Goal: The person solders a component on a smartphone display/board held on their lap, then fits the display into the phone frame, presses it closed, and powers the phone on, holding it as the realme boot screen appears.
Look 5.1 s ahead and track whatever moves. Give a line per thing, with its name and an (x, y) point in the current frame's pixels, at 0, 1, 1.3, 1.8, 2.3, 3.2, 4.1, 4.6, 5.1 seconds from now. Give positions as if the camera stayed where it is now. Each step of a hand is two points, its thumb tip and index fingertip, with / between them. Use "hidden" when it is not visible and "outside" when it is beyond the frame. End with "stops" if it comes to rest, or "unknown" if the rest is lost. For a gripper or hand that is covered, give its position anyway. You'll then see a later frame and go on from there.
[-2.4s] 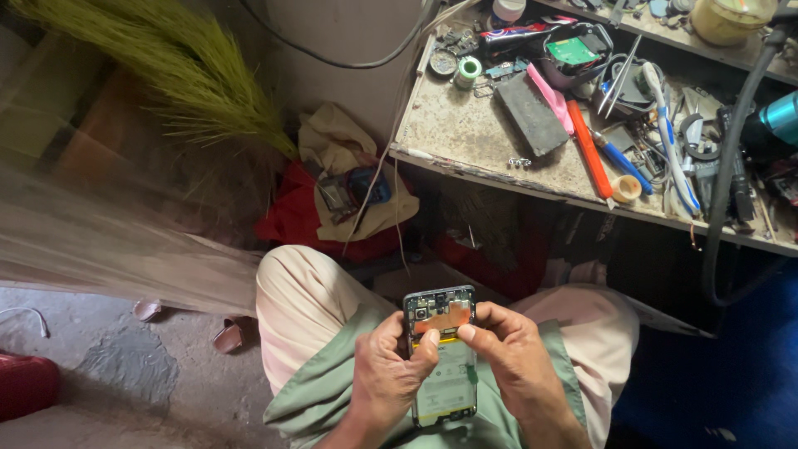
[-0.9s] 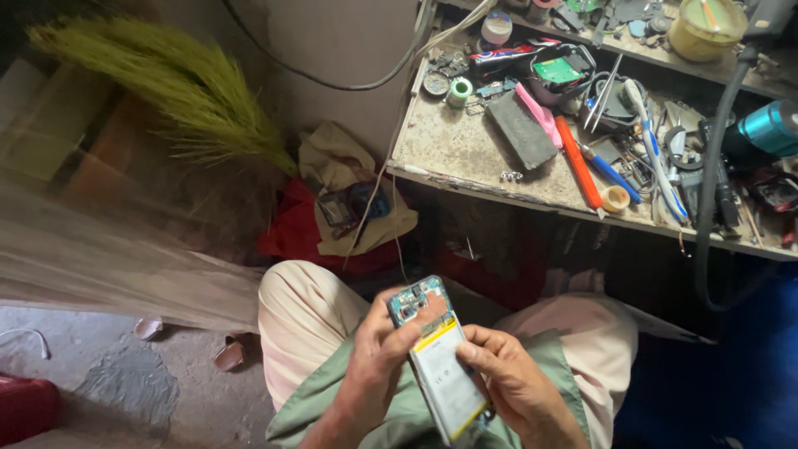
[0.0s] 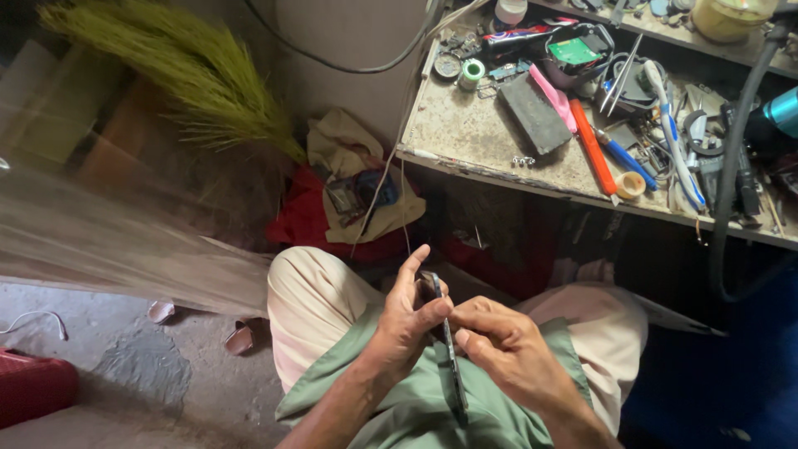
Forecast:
black realme smartphone: (449, 345) (447, 333) (451, 330) (454, 315) (468, 297) stops
left hand: (445, 304)/(425, 249) (472, 299)/(427, 232) (477, 296)/(432, 230) (488, 286)/(437, 213) (501, 265)/(446, 195) (507, 259)/(451, 190) (508, 260)/(450, 188) stops
right hand: (460, 339)/(442, 323) (469, 337)/(456, 322) (473, 334)/(460, 319) (477, 323)/(465, 300) (484, 303)/(472, 281) (491, 300)/(477, 277) stops

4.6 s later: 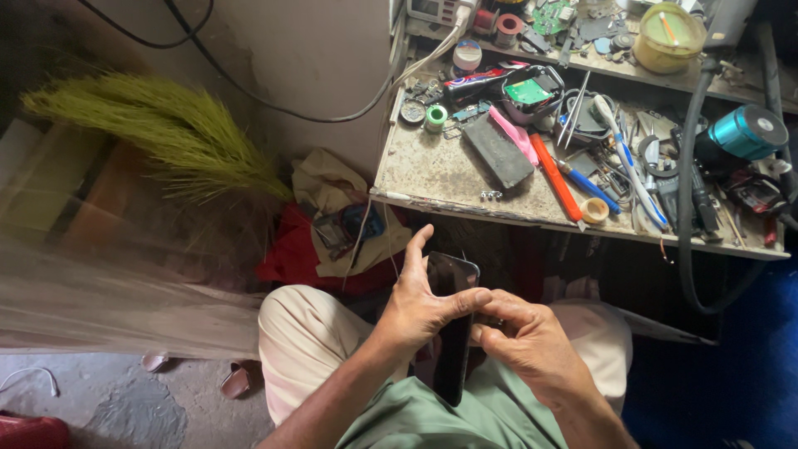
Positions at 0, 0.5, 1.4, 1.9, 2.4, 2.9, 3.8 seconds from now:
black realme smartphone: (453, 328) (454, 330) (455, 327) (449, 318) (455, 284) (452, 280) (461, 198)
left hand: (483, 296)/(428, 226) (486, 298)/(431, 227) (485, 296)/(431, 226) (487, 284)/(420, 217) (451, 242)/(433, 212) (444, 234)/(439, 223) (411, 163)/(482, 150)
right hand: (472, 335)/(459, 311) (473, 337)/(461, 312) (477, 334)/(462, 309) (476, 328)/(460, 304) (475, 310)/(467, 288) (474, 306)/(461, 285) (480, 236)/(467, 218)

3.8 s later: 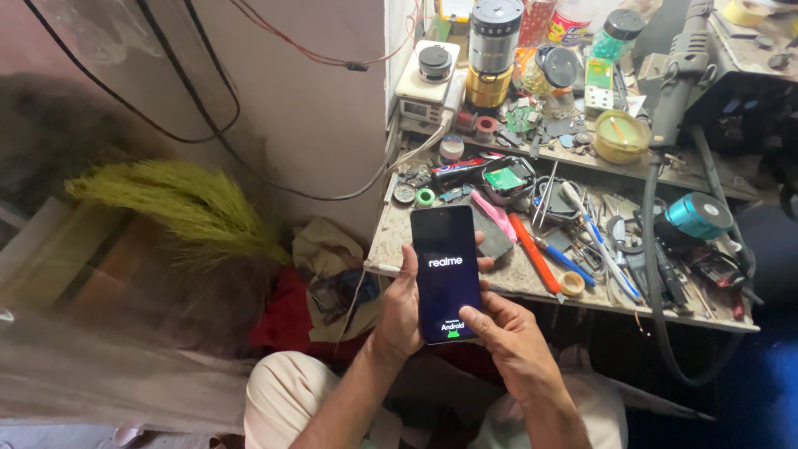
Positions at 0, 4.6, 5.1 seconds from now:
black realme smartphone: (446, 274) (417, 227) (417, 228)
left hand: (399, 244)/(464, 231) (379, 194)/(435, 187) (379, 195)/(434, 188)

